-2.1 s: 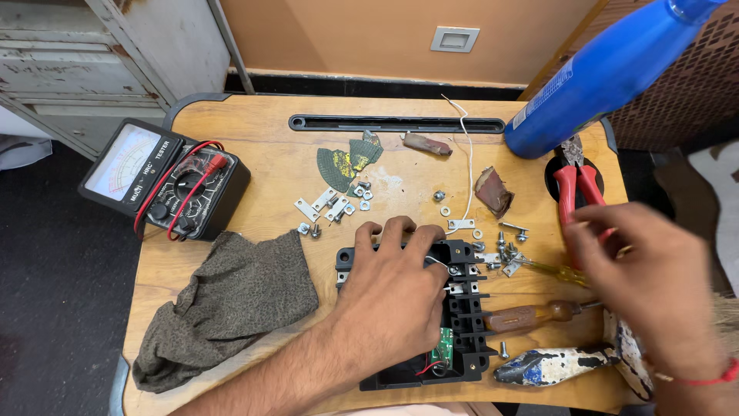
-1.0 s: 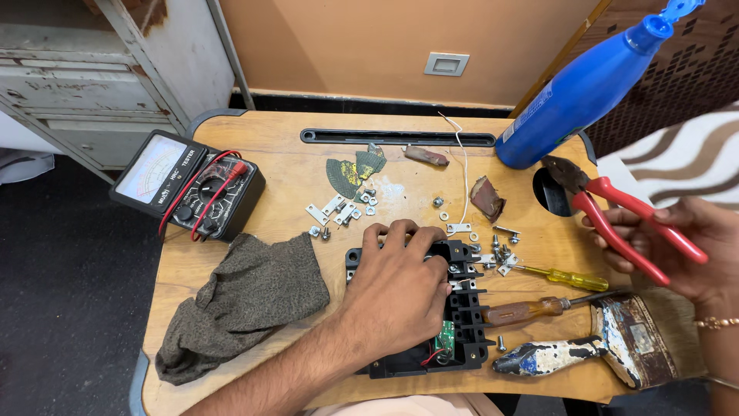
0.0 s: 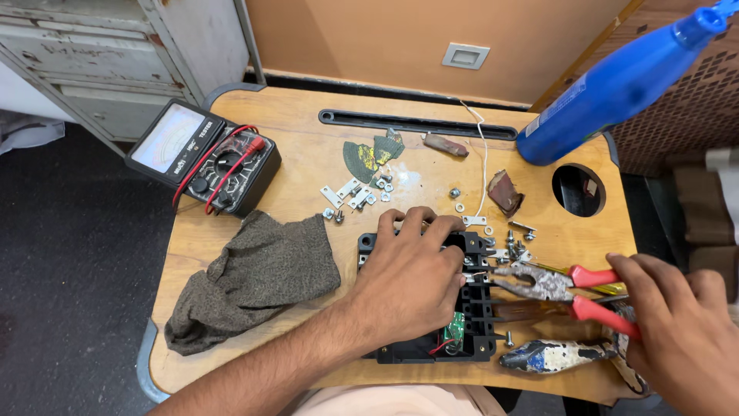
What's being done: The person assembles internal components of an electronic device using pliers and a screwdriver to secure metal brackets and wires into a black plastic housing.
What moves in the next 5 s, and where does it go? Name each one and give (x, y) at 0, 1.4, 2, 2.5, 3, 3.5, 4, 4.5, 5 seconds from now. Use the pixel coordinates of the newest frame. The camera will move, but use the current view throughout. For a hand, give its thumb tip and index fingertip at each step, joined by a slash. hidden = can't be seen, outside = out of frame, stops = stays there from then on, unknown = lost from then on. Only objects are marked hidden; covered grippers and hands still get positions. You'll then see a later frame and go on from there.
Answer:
red-handled pliers: (581, 292) (569, 288) (553, 314) (527, 337) (498, 348) (561, 358) (584, 349) (585, 261) (572, 252)
left hand: (455, 282)/(446, 269) (449, 282)/(445, 269) (445, 280)/(442, 264) (438, 277)/(440, 259) (439, 279)/(438, 256) (441, 283)/(440, 263) (440, 287)/(443, 270) (452, 290)/(450, 281) (453, 290)/(448, 283)
right hand: (631, 326)/(621, 256) (623, 328)/(619, 259) (581, 347)/(609, 302) (536, 392)/(573, 331) outside/(531, 346) outside/(571, 368) (640, 403)/(618, 320) (614, 270)/(609, 199) (629, 230)/(587, 187)

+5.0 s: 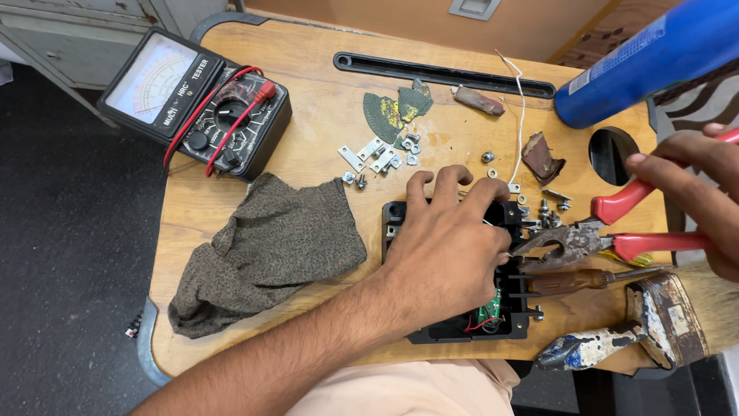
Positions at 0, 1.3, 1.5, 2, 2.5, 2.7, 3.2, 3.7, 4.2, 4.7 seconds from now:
red-handled pliers: (610, 228) (613, 236) (614, 238) (610, 244) (607, 252) (607, 245) (606, 225) (602, 234) (604, 247) (653, 238)
left hand: (494, 266)/(486, 259) (476, 278)/(482, 265) (476, 276)/(480, 264) (474, 274)/(471, 266) (472, 271)/(471, 264) (472, 266)/(470, 260) (471, 268)/(469, 256) (473, 271)/(468, 257) (470, 276)/(469, 256) (478, 273)/(470, 259)
right hand: (676, 206)/(641, 157) (654, 223)/(653, 174) (667, 232)/(660, 186) (629, 251)/(648, 198) (646, 245)/(655, 209) (649, 242)/(665, 198) (633, 233)/(648, 160) (621, 247)/(641, 171) (654, 258)/(651, 202) (694, 239)/(698, 202)

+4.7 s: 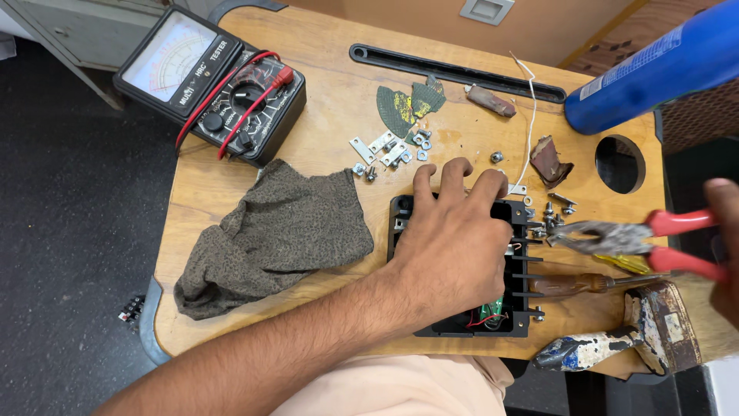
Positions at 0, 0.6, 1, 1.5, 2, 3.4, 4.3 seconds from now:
red-handled pliers: (656, 240) (665, 199) (652, 209) (658, 177) (634, 181) (659, 186) (659, 186)
black plastic device housing: (458, 267) (464, 267) (466, 268) (469, 262) (467, 262) (477, 270) (473, 273)
left hand: (484, 267)/(477, 253) (479, 267)/(477, 239) (480, 260)/(478, 243) (478, 269)/(481, 253) (480, 261)/(481, 251) (460, 255)/(473, 255) (463, 262)/(475, 253)
right hand: (697, 243)/(703, 206) (697, 242)/(717, 201) (669, 253)/(691, 226) (672, 211)/(706, 182) (624, 219)/(678, 188) (499, 262)/(507, 250) (495, 264)/(515, 262)

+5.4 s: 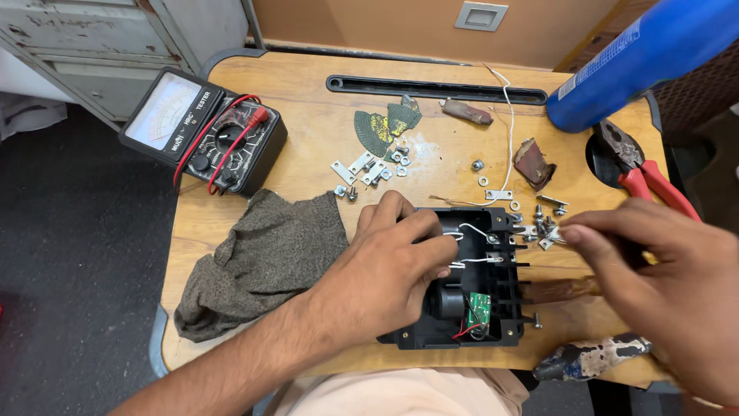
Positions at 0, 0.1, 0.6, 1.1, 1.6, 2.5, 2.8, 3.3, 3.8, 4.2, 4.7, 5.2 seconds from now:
black plastic device housing: (450, 277) (449, 277) (451, 276) (453, 274) (451, 276) (453, 275) (451, 276) (448, 274) (433, 271) (431, 282) (439, 277) (436, 276)
small screw with washer: hidden hidden hidden hidden hidden hidden hidden hidden hidden hidden (547, 227) (544, 242)
left hand: (436, 277)/(443, 269) (444, 278)/(453, 265) (470, 265)/(455, 248) (479, 266)/(453, 256) (473, 265)/(455, 245) (478, 261)/(458, 252) (474, 258)/(455, 252) (475, 254)/(453, 247) (457, 249)/(432, 242) (463, 264)/(437, 244) (468, 254)/(444, 251) (466, 260)/(442, 247)
right hand: (571, 232)/(570, 221) (584, 232)/(585, 223) (558, 267)/(560, 256) (552, 270)/(552, 259) (577, 248)/(579, 238) (580, 202)/(576, 186) (558, 183)/(554, 168) (576, 305)/(568, 281) (593, 263)/(595, 243) (586, 230)/(583, 213) (558, 234)/(553, 215) (556, 254)/(548, 239)

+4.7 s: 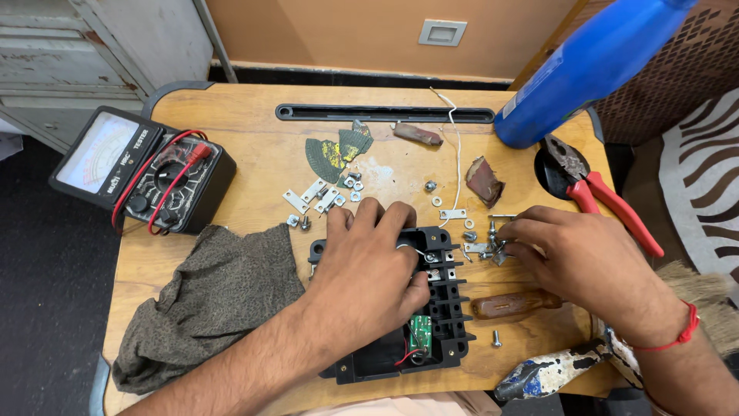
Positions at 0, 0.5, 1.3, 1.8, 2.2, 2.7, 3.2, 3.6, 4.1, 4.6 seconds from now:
small screw with washer: (499, 247) (495, 264) (440, 287) (440, 292) (441, 290) (437, 293) (436, 289) (441, 289) (442, 290) (442, 281)
left hand: (417, 282)/(395, 279) (416, 288)/(393, 276) (413, 297)/(396, 273) (418, 301)/(400, 276) (422, 300)/(409, 281) (422, 296)/(413, 286) (421, 300)/(415, 286) (422, 297)/(416, 282) (421, 297)/(414, 291) (420, 283)/(416, 282)
right hand: (509, 254)/(504, 236) (505, 276)/(499, 260) (450, 298)/(452, 284) (446, 303)/(453, 275) (448, 301)/(458, 277) (443, 299)/(462, 286) (443, 294)/(466, 289) (452, 302)/(484, 291) (466, 300)/(489, 286) (464, 299)/(487, 299)

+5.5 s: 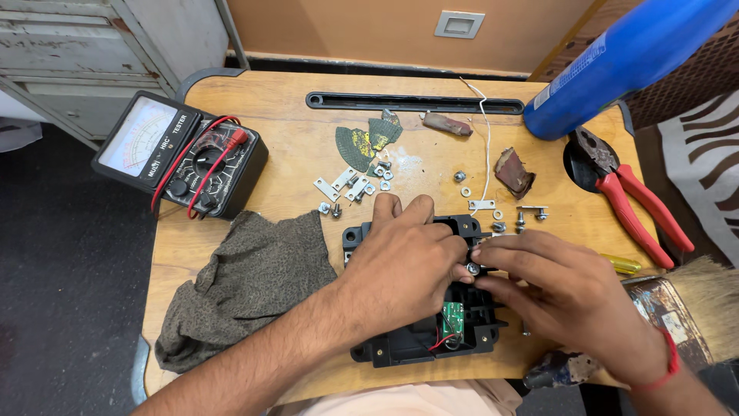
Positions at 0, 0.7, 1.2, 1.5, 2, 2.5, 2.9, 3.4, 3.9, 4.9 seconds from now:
left hand: (456, 273)/(440, 269) (463, 291)/(440, 283) (465, 294)/(434, 288) (463, 293)/(438, 288) (447, 288)/(436, 287) (434, 288)/(429, 289) (452, 285)/(439, 281) (455, 284)/(447, 280) (468, 299)/(445, 287) (469, 295)/(428, 286)
right hand: (485, 288)/(483, 257) (473, 287)/(473, 267) (467, 287)/(495, 281) (471, 287)/(499, 284) (481, 290)/(499, 282) (487, 292)/(486, 283) (473, 288)/(475, 267) (475, 293)/(481, 270) (477, 289)/(477, 278) (494, 286)/(512, 286)

